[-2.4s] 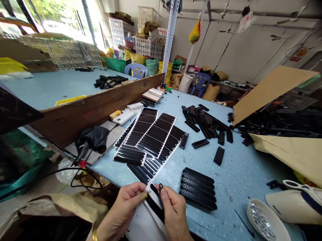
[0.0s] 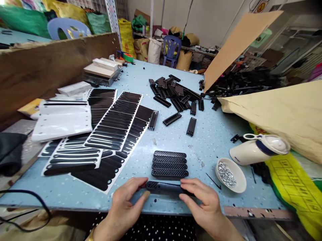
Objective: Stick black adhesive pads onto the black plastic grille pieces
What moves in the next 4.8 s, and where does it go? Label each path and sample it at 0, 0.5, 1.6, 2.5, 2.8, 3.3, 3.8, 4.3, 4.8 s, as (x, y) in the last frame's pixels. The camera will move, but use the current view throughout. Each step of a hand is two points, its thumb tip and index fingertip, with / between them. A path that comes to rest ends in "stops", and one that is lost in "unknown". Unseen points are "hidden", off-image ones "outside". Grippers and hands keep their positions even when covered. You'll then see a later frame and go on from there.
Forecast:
long sheet of black adhesive pads: (116, 121) (116, 121) (116, 121) (116, 121) (116, 121) (116, 121) (116, 121) (117, 133) (114, 162)
black adhesive pad: (168, 188) (162, 188) (161, 187) (160, 187) (163, 186) (170, 185) (173, 183) stops
black plastic grille piece: (167, 190) (162, 190) (161, 190) (160, 190) (163, 189) (170, 188) (172, 186) stops
left hand: (148, 191)/(150, 181) (146, 188)/(150, 183) (146, 189)/(153, 185) (147, 188)/(153, 187) (147, 188)/(153, 186) (151, 190)/(158, 188) (98, 189)/(100, 173) (91, 184)/(89, 172) (75, 227)/(85, 231)
right hand: (184, 193)/(180, 187) (174, 191)/(170, 186) (171, 190)/(168, 184) (172, 191)/(170, 183) (179, 189)/(177, 180) (186, 185)/(183, 186) unknown

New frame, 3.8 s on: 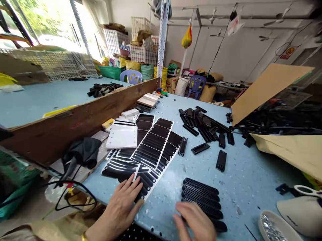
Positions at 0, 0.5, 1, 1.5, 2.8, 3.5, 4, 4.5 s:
long sheet of black adhesive pads: (153, 143) (153, 150) (152, 176) (155, 171) stops
black adhesive pad: hidden hidden (138, 221) (144, 218) outside outside (237, 210) (238, 218)
left hand: (140, 197)/(144, 182) (135, 190)/(136, 178) (131, 222)/(133, 231) (137, 217)/(137, 228) unknown

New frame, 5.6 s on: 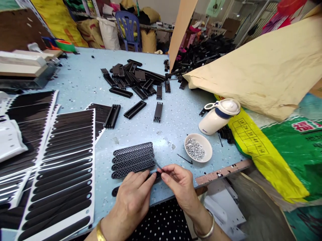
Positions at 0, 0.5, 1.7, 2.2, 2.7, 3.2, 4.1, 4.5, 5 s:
black adhesive pad: (158, 165) (158, 165) (160, 159) (153, 162) (128, 173) (127, 173) stops
black plastic grille piece: (133, 169) (133, 169) (133, 169) (133, 169) (131, 174) (131, 176) stops
left hand: (147, 184)/(158, 173) (147, 183)/(158, 174) (120, 187)/(123, 184) (106, 180)/(108, 175) (106, 182)/(110, 178) stops
right hand: (162, 175)/(161, 172) (162, 174)/(161, 172) (162, 170)/(162, 166) (155, 167)/(153, 163) (142, 173)/(137, 168) (138, 173)/(133, 172) (135, 174)/(131, 173) stops

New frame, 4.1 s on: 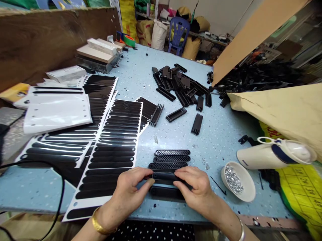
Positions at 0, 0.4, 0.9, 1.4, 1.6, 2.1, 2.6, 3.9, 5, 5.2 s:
left hand: (152, 177)/(155, 175) (151, 177)/(155, 173) (151, 177)/(155, 174) (152, 177)/(155, 174) (151, 177)/(155, 174) (151, 177)/(155, 173) (152, 178)/(155, 174) (152, 176)/(157, 175) (157, 175)/(158, 172) (157, 174)/(159, 173)

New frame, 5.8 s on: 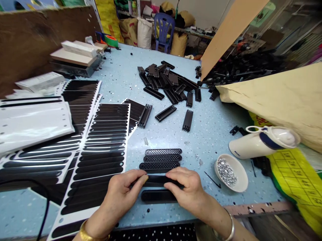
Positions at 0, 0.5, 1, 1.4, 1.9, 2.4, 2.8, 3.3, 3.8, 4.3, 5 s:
long sheet of black adhesive pads: (98, 163) (98, 163) (98, 163) (98, 163) (98, 163) (98, 163) (98, 163) (100, 183) (99, 174) (99, 172) (101, 163)
black adhesive pad: (157, 179) (159, 179) (163, 178) (163, 176) (160, 180) (159, 183) (160, 188) stops
black plastic grille piece: (157, 181) (159, 182) (163, 182) (162, 179) (160, 182) (159, 186) (161, 191) stops
black adhesive pad: (89, 206) (89, 206) (89, 206) (89, 206) (89, 206) (89, 206) (89, 206) (89, 206) (91, 232) (86, 217) (155, 201)
left hand: (146, 177)/(150, 179) (146, 176)/(150, 178) (147, 176)/(149, 177) (150, 176)/(147, 176) (154, 176)/(143, 185) (140, 178)/(141, 183) outside outside outside outside outside/(65, 232)
right hand: (166, 182)/(162, 178) (169, 183)/(166, 177) (188, 176)/(180, 171) (182, 174)/(178, 175) (171, 176)/(174, 182) (182, 173)/(182, 186) outside outside outside (70, 239)/outside (149, 227)/(144, 218)

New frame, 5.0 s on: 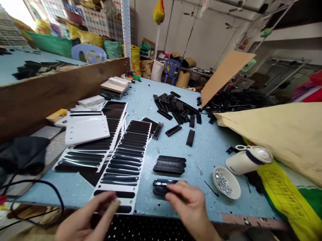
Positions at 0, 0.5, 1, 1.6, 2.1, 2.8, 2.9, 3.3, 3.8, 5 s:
black adhesive pad: (169, 188) (168, 214) (174, 195) (185, 175) (181, 174) (169, 172) (169, 172) (168, 173) (168, 172) (171, 172)
left hand: (119, 202)/(116, 193) (161, 199)/(158, 211) (155, 189)/(153, 187) (155, 172)/(155, 167) (159, 170)/(160, 166) (158, 170)/(160, 168) (158, 170)/(160, 168) (158, 170)/(160, 168) (159, 169)/(163, 167) (161, 168)/(161, 164)
right hand: (168, 196)/(165, 189) (180, 223)/(178, 212) (194, 204)/(189, 196) (192, 177)/(188, 176) (189, 175)/(185, 171) (179, 171)/(174, 169) (179, 172)/(174, 169) (178, 172)/(173, 170) (178, 170)/(173, 168) (187, 178)/(186, 168)

